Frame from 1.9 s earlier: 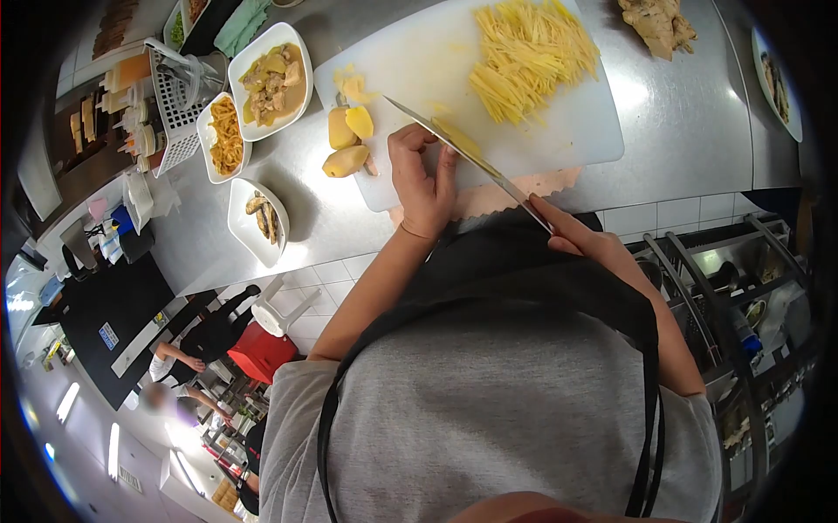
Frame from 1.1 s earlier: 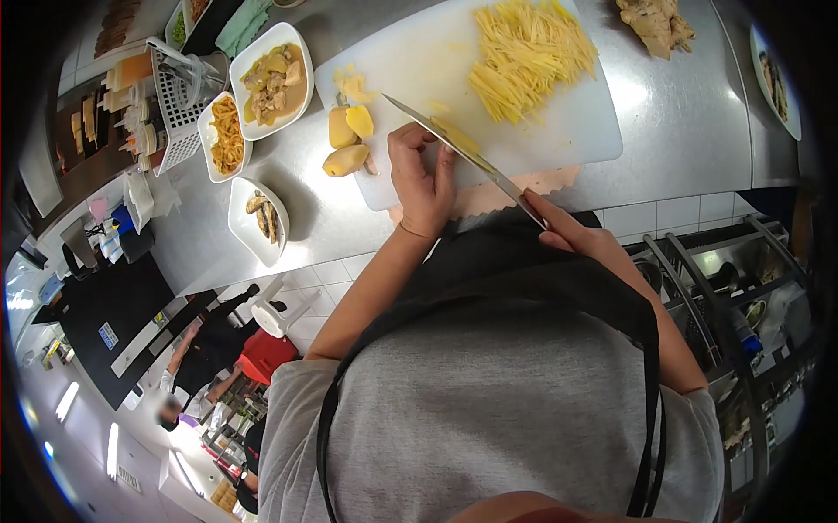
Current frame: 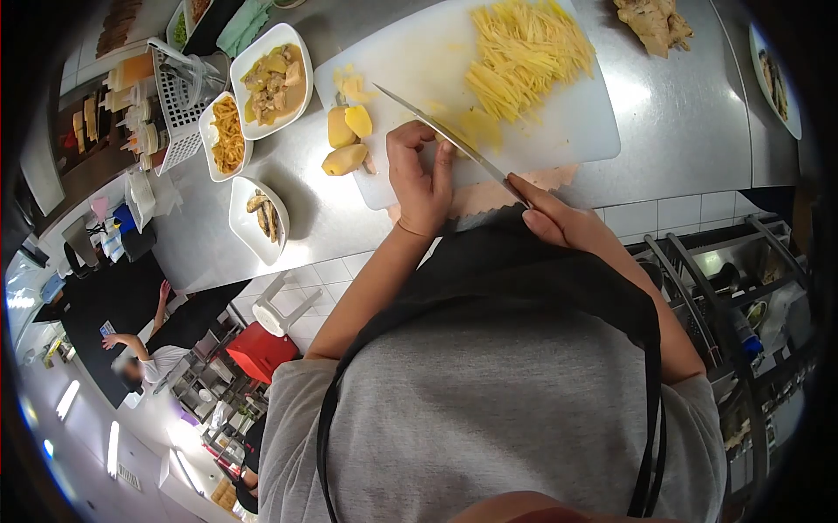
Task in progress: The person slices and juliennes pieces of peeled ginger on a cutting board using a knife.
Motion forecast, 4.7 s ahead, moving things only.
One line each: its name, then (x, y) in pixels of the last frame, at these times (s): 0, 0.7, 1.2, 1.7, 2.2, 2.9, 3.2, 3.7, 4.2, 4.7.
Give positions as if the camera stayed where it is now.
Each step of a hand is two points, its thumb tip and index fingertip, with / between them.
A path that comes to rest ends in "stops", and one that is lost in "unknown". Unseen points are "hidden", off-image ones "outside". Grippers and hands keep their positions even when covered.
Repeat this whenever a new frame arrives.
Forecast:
kitchen knife with orange handle: (475, 156) (466, 140) (475, 162) (478, 164) (474, 157) (473, 153) (472, 150) (479, 149) (497, 161) (490, 161)
peeled ginger chunk: (454, 145) (454, 141) (451, 141) (454, 142) (454, 146) (455, 146) (457, 145) (456, 149) (444, 156) (414, 167)
left hand: (450, 142)/(431, 134) (452, 142)/(433, 132) (445, 146)/(429, 136) (446, 145)/(430, 137) (448, 143)/(432, 135) (450, 144)/(431, 137) (447, 142)/(430, 136) (458, 146)/(431, 138) (465, 162)/(426, 142) (431, 168)/(403, 137)
right hand: (524, 212)/(513, 183) (511, 184)/(497, 155) (532, 230)/(520, 183) (531, 232)/(520, 184) (522, 221)/(515, 182) (523, 205)/(512, 178) (521, 198)/(507, 168) (517, 193)/(507, 171) (534, 200)/(524, 172) (527, 203)/(524, 169)

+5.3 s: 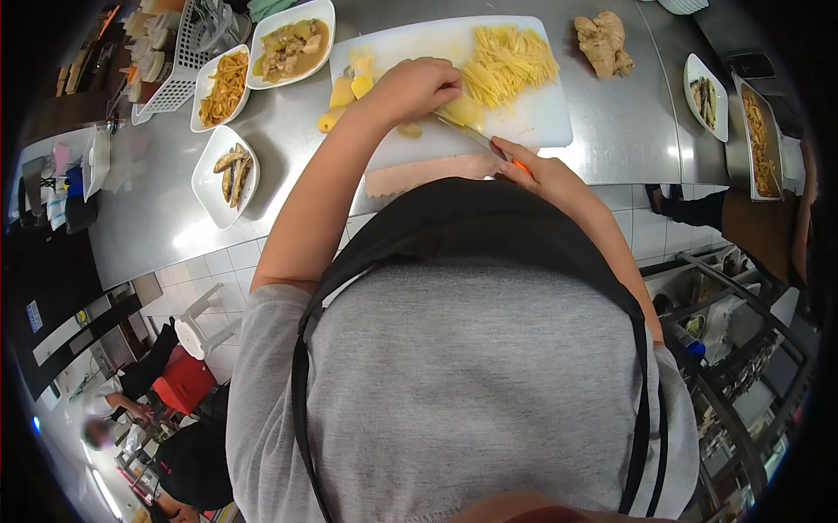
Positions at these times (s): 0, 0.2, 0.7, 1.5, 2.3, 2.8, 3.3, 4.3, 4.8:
left hand: (456, 94)/(450, 90) (456, 94)/(450, 88) (444, 116)/(439, 108) (458, 99)/(453, 83) (456, 103)/(457, 89) (454, 105)/(460, 89) (456, 103)/(453, 91) (466, 110)/(461, 90) (464, 104)/(453, 92)

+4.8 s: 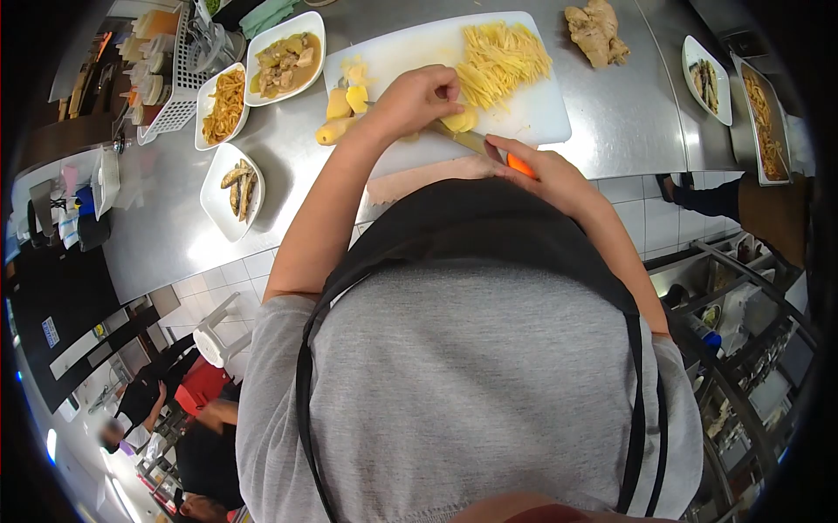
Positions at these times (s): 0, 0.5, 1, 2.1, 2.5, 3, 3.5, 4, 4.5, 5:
kitchen knife with orange handle: (477, 144) (522, 133) (508, 117) (566, 145) (561, 130) (546, 116) (563, 98) (589, 134) (556, 154) (552, 150)
stack of thin ginger slices: (460, 118) (379, 63) (441, 114) (451, 123) (447, 113) (445, 110) (449, 114) (460, 131) stops
left hand: (457, 107)/(445, 96) (374, 58)/(365, 51) (439, 105)/(436, 94) (449, 103)/(461, 79) (458, 134)/(462, 113) (452, 138)/(458, 117) (444, 111)/(439, 90) (463, 123)/(470, 109) (470, 150)/(471, 132) (469, 147)/(472, 130)
right hand: (499, 176)/(494, 142) (550, 181)/(542, 159) (537, 152)/(533, 138) (621, 196)/(611, 176) (605, 170)/(599, 147) (595, 148)/(584, 125) (610, 146)/(603, 124) (633, 182)/(626, 163) (602, 190)/(591, 165) (598, 185)/(589, 161)

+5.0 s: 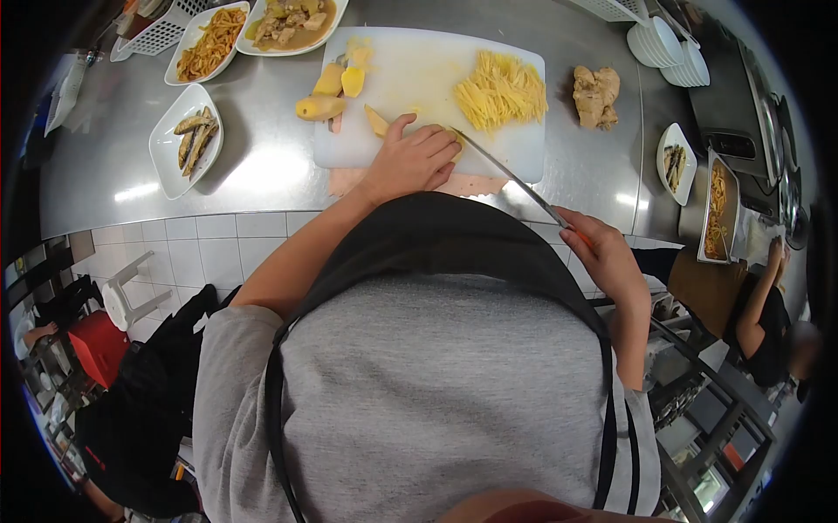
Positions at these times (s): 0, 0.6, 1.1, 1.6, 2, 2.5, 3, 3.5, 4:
kitchen knife with orange handle: (529, 191) (530, 191) (538, 181) (526, 195) (536, 181) (595, 186) (575, 196) (578, 189) (526, 158)
stack of thin ginger slices: (445, 143) (448, 144) (447, 151) (447, 151) (447, 151) (447, 151) (452, 151) (451, 154) (452, 117)
left hand: (447, 164)/(456, 149) (448, 162)/(456, 148) (458, 131)/(458, 121) (427, 115)/(436, 108) (364, 58)/(380, 47) (421, 112)/(437, 87) (438, 144)/(449, 127) (443, 140)/(450, 130) (442, 109)/(441, 100)
right hand: (563, 233)/(559, 209) (562, 235)/(557, 207) (567, 236)/(567, 200) (554, 247)/(556, 211) (559, 240)/(564, 203) (600, 242)/(608, 213) (582, 244)/(592, 212) (584, 236)/(592, 208) (545, 204)/(539, 190)

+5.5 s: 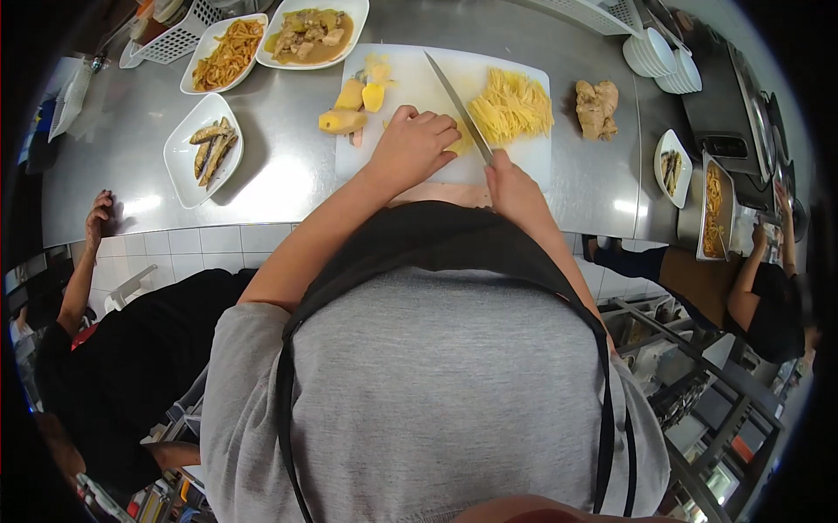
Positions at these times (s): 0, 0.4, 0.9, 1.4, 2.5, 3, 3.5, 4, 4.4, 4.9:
kitchen knife with orange handle: (479, 141) (477, 143) (478, 144) (494, 90) (475, 65) (517, 92) (488, 132) (481, 140) (477, 143) (474, 139)
left hand: (452, 155)/(453, 139) (451, 155)/(453, 139) (445, 156)/(450, 139) (319, 172)/(314, 153) outside (223, 365)/(176, 348) (439, 159)/(449, 140) (445, 158)/(454, 142) unknown
right hand: (488, 168)/(498, 165) (484, 169)/(496, 170) (481, 164)/(494, 161) (514, 104)/(513, 101) (488, 89)/(490, 66) (527, 120)/(531, 103) (495, 161)/(500, 153) (487, 169)/(499, 170) (481, 166)/(492, 166) (476, 165)/(487, 161)

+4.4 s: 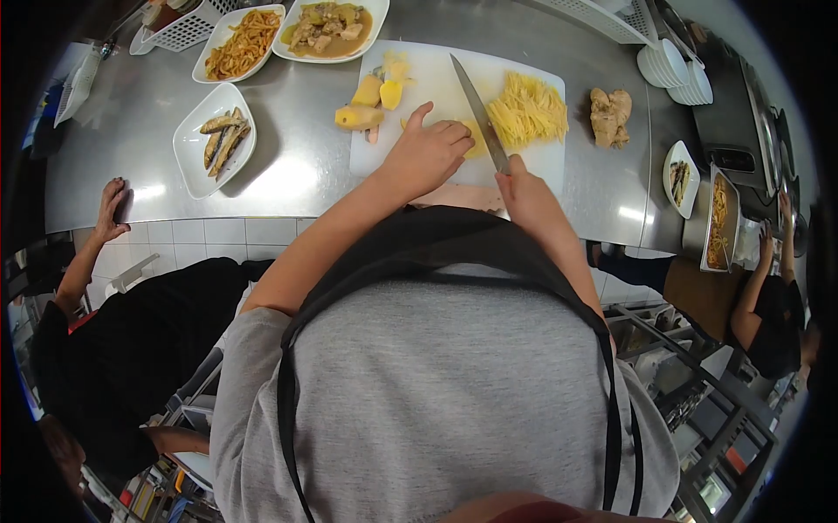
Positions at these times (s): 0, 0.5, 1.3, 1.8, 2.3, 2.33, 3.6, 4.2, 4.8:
kitchen knife with orange handle: (494, 146) (491, 142) (487, 120) (490, 127) (485, 133) (485, 132) (487, 141) stops
right hand: (496, 169)/(507, 169) (491, 168)/(502, 164) (497, 158)/(506, 151) (498, 150)/(500, 131) (489, 160)/(501, 164) (489, 159)/(501, 162) (486, 166)/(499, 170) stops

